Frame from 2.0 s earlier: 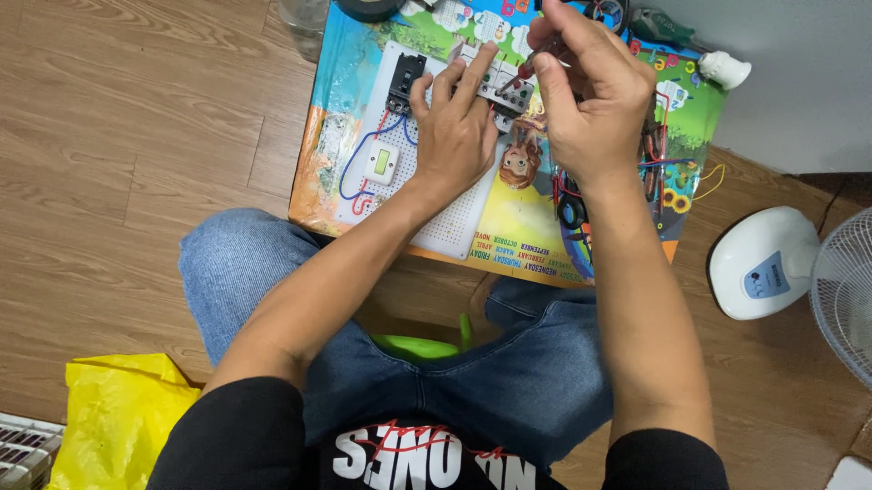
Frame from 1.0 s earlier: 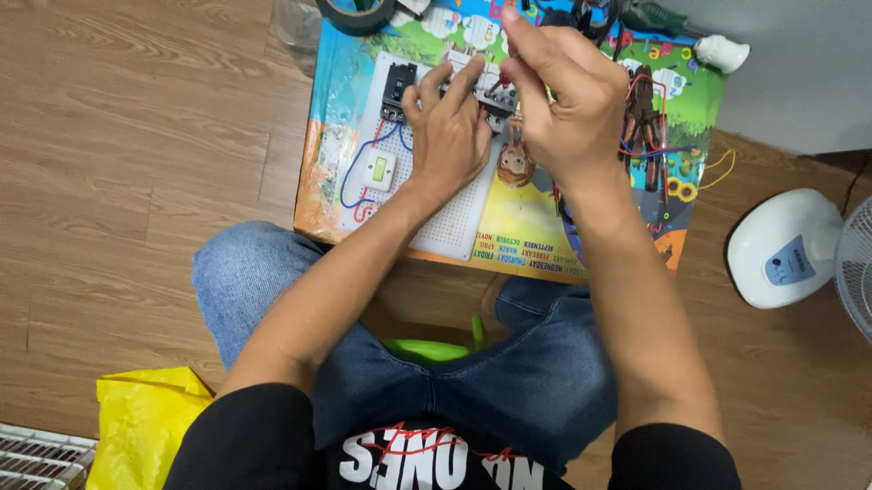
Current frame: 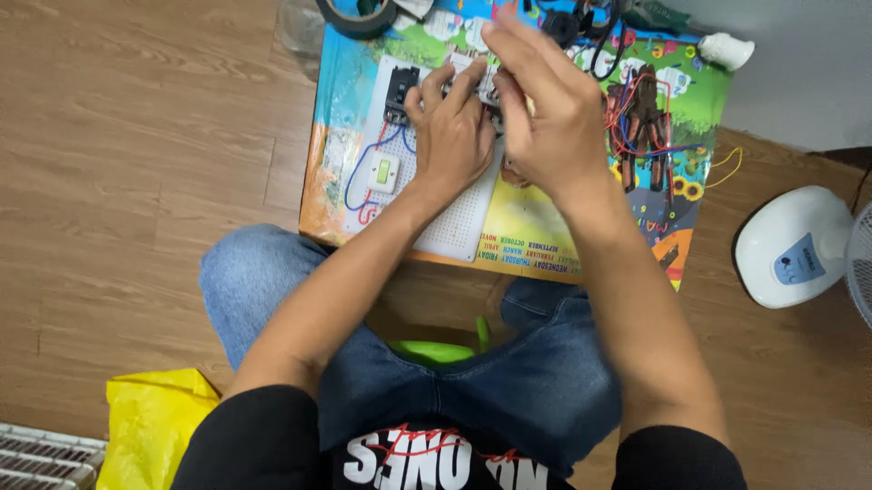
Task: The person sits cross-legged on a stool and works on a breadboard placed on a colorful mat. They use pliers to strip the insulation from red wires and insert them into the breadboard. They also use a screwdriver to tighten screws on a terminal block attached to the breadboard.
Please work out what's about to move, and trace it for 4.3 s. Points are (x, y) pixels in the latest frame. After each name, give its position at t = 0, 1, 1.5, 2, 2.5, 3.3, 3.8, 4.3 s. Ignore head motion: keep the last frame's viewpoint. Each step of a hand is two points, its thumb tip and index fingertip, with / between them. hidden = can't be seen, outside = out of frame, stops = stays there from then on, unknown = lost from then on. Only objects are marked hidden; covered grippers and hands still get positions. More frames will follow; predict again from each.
red-handled screwdriver: (501, 87) (498, 88) (517, 72) (497, 90) (503, 87) stops
right hand: (507, 68)/(485, 32) (503, 56)/(509, 29) (500, 62)/(518, 10) (508, 62)/(505, 24) (492, 62)/(507, 29) (519, 62)/(527, 2) (513, 59)/(532, 18) (517, 53)/(528, 7)

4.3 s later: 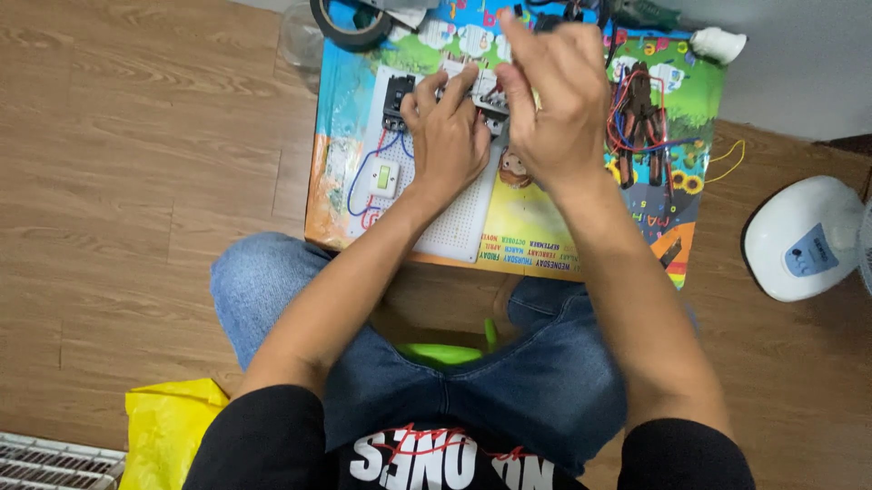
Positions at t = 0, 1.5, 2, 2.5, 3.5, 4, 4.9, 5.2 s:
red-handled screwdriver: (495, 87) (492, 97) (498, 88) (503, 86) stops
right hand: (502, 57)/(508, 13) (536, 82)/(523, 78) (499, 100)/(534, 71) (503, 91)/(540, 70) (510, 86)/(543, 75) (521, 97)/(509, 55) (516, 84)/(530, 76) (512, 87)/(531, 77)

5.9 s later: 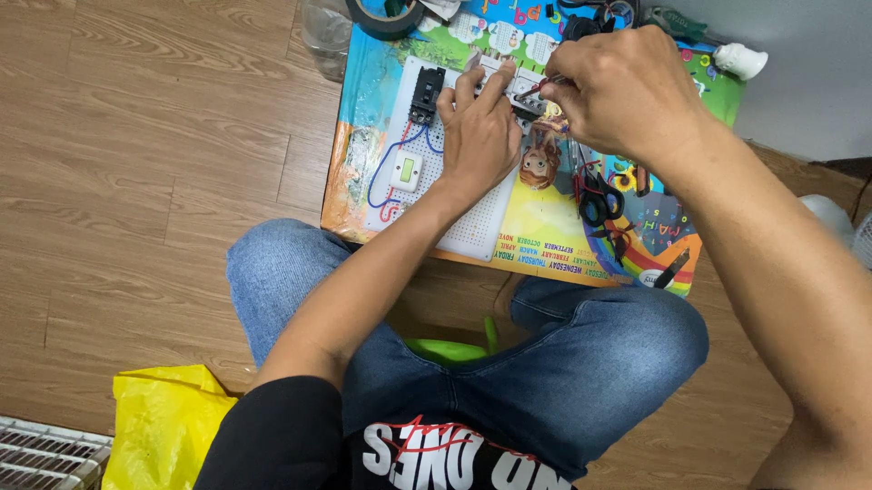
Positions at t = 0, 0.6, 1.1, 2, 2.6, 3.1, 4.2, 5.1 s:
red-handled screwdriver: (545, 83) (558, 80) (546, 119) (532, 164) (539, 168) (548, 164) (552, 116) hidden
white breadboard with mounted electrical components: (446, 161) (446, 161) (465, 166) (459, 163) (456, 161) (476, 163) stops
left hand: (507, 118)/(506, 113) (508, 117)/(505, 118) (458, 100)/(440, 86) (434, 129)/(403, 127) (426, 124)/(392, 125) (444, 141)/(412, 133) (491, 103)/(488, 60) (483, 127)/(483, 56)
right hand: (549, 86)/(562, 80) (548, 92)/(566, 62) (596, 135)/(592, 126) (514, 170)/(520, 165) (508, 168)/(512, 178) (522, 174)/(536, 184) (503, 131)/(553, 57) (504, 125)/(553, 60)

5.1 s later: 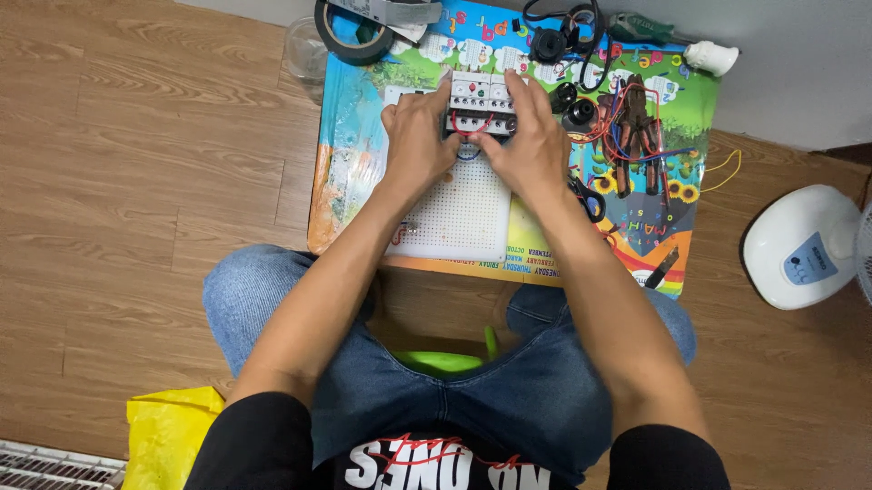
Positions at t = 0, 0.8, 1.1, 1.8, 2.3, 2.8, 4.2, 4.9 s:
red-handled screwdriver: hidden (522, 121) (522, 123) (521, 122) (784, 106) (608, 161) (553, 209) (547, 198)
short red jumper wire: hidden hidden hidden hidden hidden hidden (501, 183) (510, 165)
left hand: (454, 140)/(447, 72) (468, 147)/(447, 70) (466, 140)/(447, 64) (472, 139)/(446, 64) (360, 39)/(374, 82) (451, 113)/(456, 90) (502, 170)/(506, 177) (501, 168)/(508, 168)
right hand: (473, 136)/(512, 71) (491, 122)/(509, 69) (489, 123)/(509, 70) (487, 127)/(510, 68) (750, 69)/(746, 87) (583, 176)/(586, 172) (522, 176)/(513, 177) (506, 181)/(513, 155)

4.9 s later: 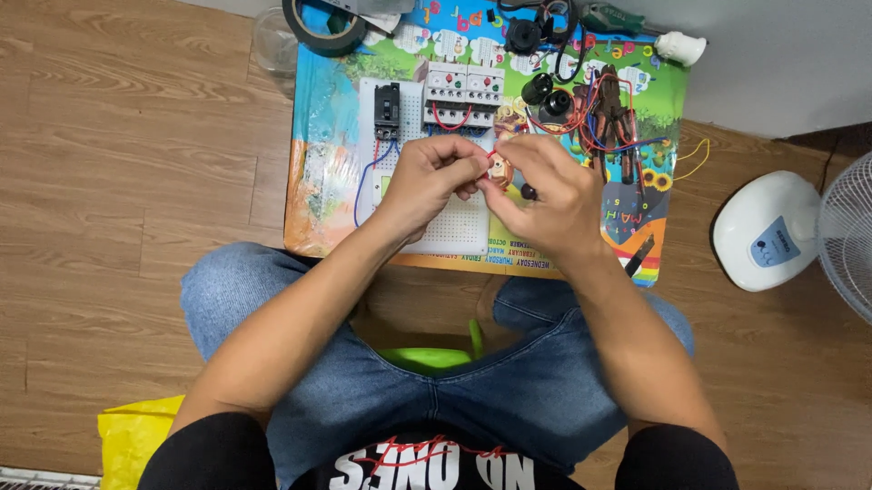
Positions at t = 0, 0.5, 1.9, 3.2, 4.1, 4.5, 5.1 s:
red-handled screwdriver: (529, 192) (526, 191) hidden (553, 296) (541, 293) (520, 205) (461, 167)
white breadboard with mounted electrical components: (424, 163) (424, 163) (430, 170) (406, 208) (397, 223) stops
short red jumper wire: (490, 159) (495, 177) (492, 200) (477, 233) (458, 253) (473, 198) (415, 169)
left hand: (482, 162)/(489, 162) (479, 166)/(486, 169) (378, 208)/(336, 211) (303, 211)/(262, 212) (302, 233)/(263, 228) (325, 223)/(319, 212) (410, 153)/(415, 160)
right hand: (488, 176)/(494, 148) (480, 171)/(482, 157) (495, 211)/(491, 214) (491, 234)/(492, 238) (473, 252)/(474, 254) (480, 206)/(478, 203) (435, 173)/(433, 171)

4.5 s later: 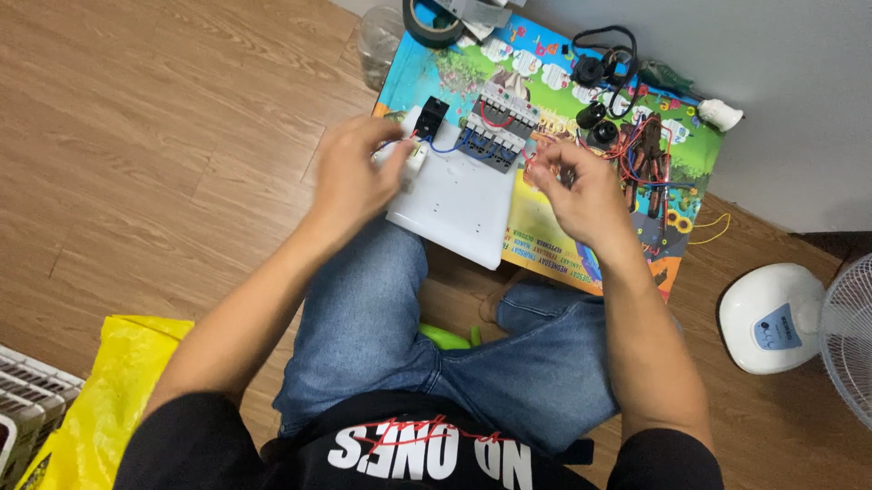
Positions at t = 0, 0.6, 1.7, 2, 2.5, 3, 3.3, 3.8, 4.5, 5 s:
red-handled screwdriver: (567, 177) (524, 138) (524, 50) stops
short red jumper wire: (529, 163) (485, 132) (491, 125) stops
left hand: (410, 142)/(408, 133) (485, 117)/(486, 126) (476, 125)/(471, 125) (478, 122)/(465, 113) (484, 115)/(474, 118) (471, 113)/(468, 113) (470, 113)/(465, 112) (484, 89)/(487, 102) (467, 115)/(469, 124) (472, 118)/(470, 119)
right hand: (533, 172)/(532, 168) (501, 140)/(500, 135) (535, 14)/(546, 16) (527, 15)/(541, 10) (537, 20)/(541, 2) (537, 18)/(531, 27) (535, 20)/(540, 35) (537, 19)/(534, 22) stops

